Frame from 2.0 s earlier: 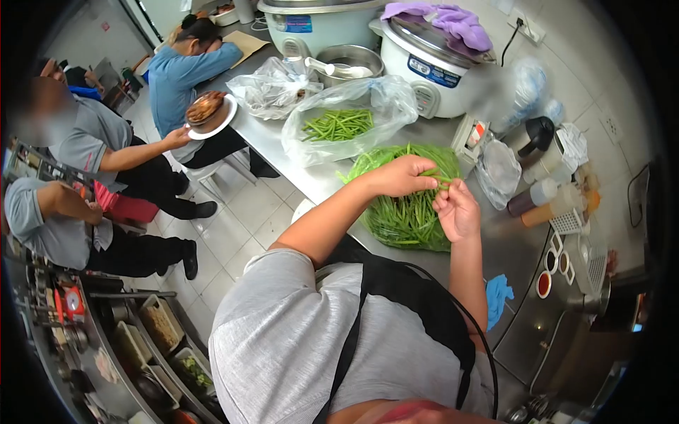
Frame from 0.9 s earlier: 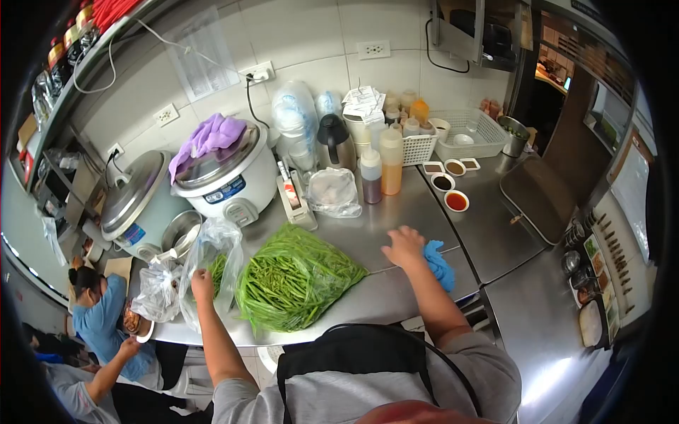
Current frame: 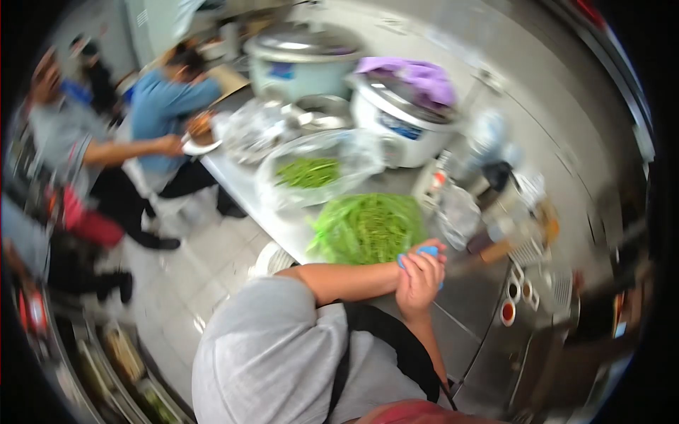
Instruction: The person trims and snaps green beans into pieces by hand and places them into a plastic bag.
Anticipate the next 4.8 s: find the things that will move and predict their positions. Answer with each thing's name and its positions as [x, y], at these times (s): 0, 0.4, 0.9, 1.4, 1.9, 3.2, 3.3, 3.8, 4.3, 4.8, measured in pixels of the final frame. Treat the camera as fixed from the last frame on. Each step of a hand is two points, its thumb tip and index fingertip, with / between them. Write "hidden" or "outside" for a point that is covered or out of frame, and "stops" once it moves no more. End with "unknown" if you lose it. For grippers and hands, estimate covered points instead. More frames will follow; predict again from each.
blue cloth: [423, 255] [421, 256] [448, 289] [446, 285] [442, 280] [445, 291] stops
green bean: hidden hidden hidden hidden hidden hidden hidden [394, 211] [394, 218] [399, 233]
left hand: [433, 240]/[443, 245] [422, 214]/[432, 222] [402, 250]/[408, 226] [400, 256]/[410, 235] [397, 246]/[403, 237] [404, 215]/[402, 218] [400, 212]/[399, 215] [399, 201]/[405, 208] [400, 217]/[397, 230] [398, 237]/[391, 239]
right hand: [400, 269]/[403, 260] [400, 270]/[403, 264] [437, 286]/[450, 275] [437, 289]/[448, 279] [435, 286]/[446, 275] [404, 243]/[415, 225] [394, 240]/[396, 232] [399, 237]/[401, 232] [406, 234]/[409, 220] [403, 236]/[407, 237]

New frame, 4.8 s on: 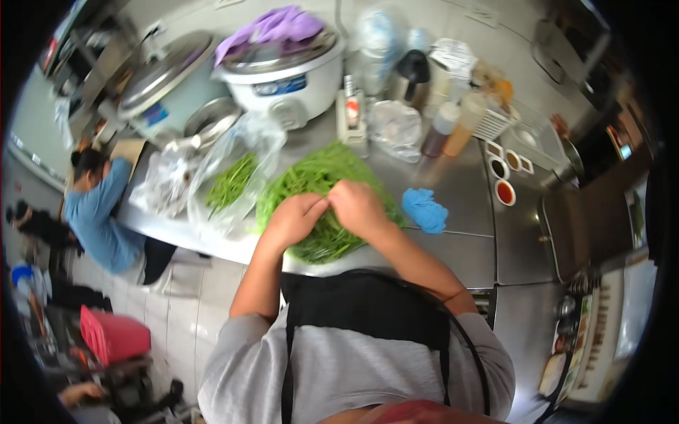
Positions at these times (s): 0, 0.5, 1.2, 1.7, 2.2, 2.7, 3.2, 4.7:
green bean: [325, 198] [230, 157] hidden hidden hidden hidden hidden hidden
small bunch of green beans: hidden hidden [333, 191] [319, 184] [293, 186] [315, 196] [306, 190] [283, 168]
left hand: [326, 204]/[322, 207] [237, 166]/[231, 158] [333, 196]/[335, 186] [307, 170]/[310, 167] [286, 171]/[294, 173] [318, 198]/[310, 202] [297, 191]/[300, 191] [282, 166]/[288, 165]
right hand: [330, 199]/[336, 197] [330, 196]/[328, 190] [334, 196]/[338, 192] [336, 202]/[343, 203] [344, 193]/[342, 188] [331, 203]/[330, 192] [324, 186]/[321, 193] [323, 197]/[324, 195]

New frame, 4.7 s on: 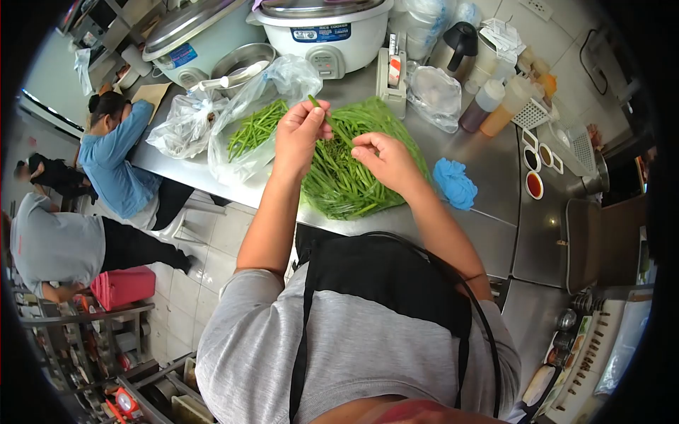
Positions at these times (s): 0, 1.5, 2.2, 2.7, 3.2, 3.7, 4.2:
small bunch of green beans: [320, 111] [356, 138] [326, 125] [331, 122] [274, 126] [329, 137] [350, 144]
left hand: [319, 108]/[325, 108] [355, 146]/[352, 142] [337, 128]/[340, 128] [330, 126]/[337, 122] [265, 112]/[274, 116] [337, 142]/[343, 139] [353, 154]/[354, 153]
right hand: [359, 148]/[360, 146] [370, 135]/[377, 134] [371, 130]/[375, 135] [397, 107]/[387, 117] [378, 135]/[379, 133] [358, 151]/[360, 148] [373, 139]/[379, 140]

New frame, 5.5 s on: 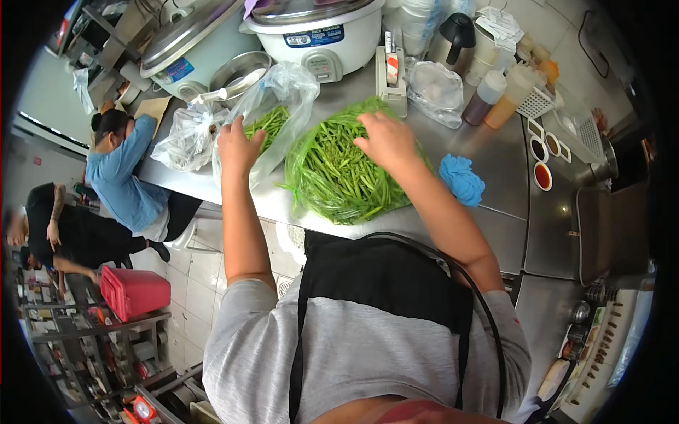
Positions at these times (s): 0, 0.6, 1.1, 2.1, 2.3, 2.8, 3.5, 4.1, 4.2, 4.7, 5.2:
green bean: hidden [363, 102] [345, 126] [327, 125] [346, 130] [330, 137] hidden hidden hidden hidden hidden
small bunch of green beans: hidden hidden hidden hidden hidden hidden hidden [359, 126] [314, 107] [326, 116] [291, 120]
left hand: [257, 130]/[243, 116] [356, 121]/[362, 127] [337, 134]/[330, 136] [337, 128]/[339, 125] [346, 136]/[346, 128] [332, 141]/[331, 135] [253, 120]/[244, 115] [360, 126]/[360, 117] [327, 108]/[331, 107] [322, 111]/[330, 108] [299, 114]/[303, 117]
right hand: [361, 136]/[366, 125] [402, 100]/[395, 98] [369, 125]/[381, 125] [361, 135]/[366, 139] [378, 107]/[375, 121] [362, 116]/[361, 133] [360, 151]/[375, 146] [364, 145]/[365, 151] [359, 146]/[361, 149] [349, 146]/[353, 152] [347, 134]/[357, 131]

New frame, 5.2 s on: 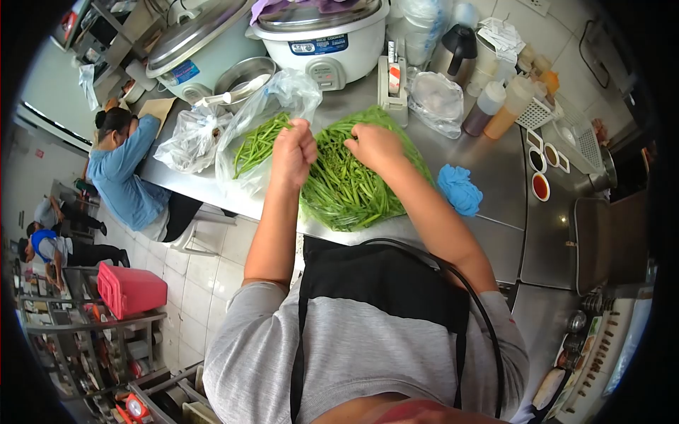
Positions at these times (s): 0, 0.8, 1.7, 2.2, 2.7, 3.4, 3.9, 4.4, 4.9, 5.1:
small bunch of green beans: [294, 127] [320, 120] [324, 138] [308, 129] [341, 137] [316, 131] [325, 129] [286, 140] [347, 141] [351, 150]
left hand: [302, 122]/[306, 125] [323, 119]/[324, 118] [336, 137]/[342, 140] [309, 130]/[316, 137] [356, 144]/[357, 138] [318, 123]/[327, 126] [318, 119]/[330, 120] [282, 123]/[289, 128] [357, 149]/[363, 142] [363, 154]/[366, 156]
right hand: [347, 143]/[358, 140] [365, 142]/[366, 136] [372, 132]/[376, 129] [364, 153]/[364, 150] [358, 137]/[357, 132] [356, 148]/[354, 142] [380, 124]/[371, 134] [384, 160]/[380, 159] [363, 146]/[371, 144] [392, 113]/[392, 116]

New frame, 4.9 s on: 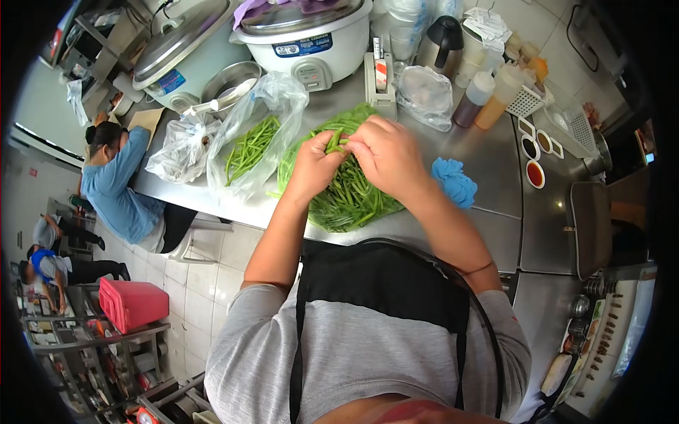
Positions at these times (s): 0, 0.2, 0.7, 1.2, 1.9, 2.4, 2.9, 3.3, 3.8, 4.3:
small bunch of green beans: [335, 142] [340, 150] [294, 133] [231, 123] hidden hidden hidden hidden hidden hidden
green bean: hidden hidden hidden hidden hidden hidden [382, 133] [372, 139] [361, 130] [344, 131]
left hand: [346, 149]/[352, 142] [353, 153]/[356, 156] [313, 128]/[321, 131] [245, 122]/[234, 117] [374, 178]/[379, 169] [366, 160]/[370, 154] [373, 137]/[376, 137] [367, 136]/[371, 140] [361, 143]/[355, 114] [344, 146]/[347, 119]
right hand: [351, 146]/[359, 143] [379, 111]/[379, 113] [366, 133]/[363, 142] [367, 155]/[357, 144] [393, 174]/[392, 174] [394, 181]/[390, 179] [398, 137]/[402, 126] [380, 150]/[379, 160] [361, 142]/[363, 134] [354, 157]/[355, 164]

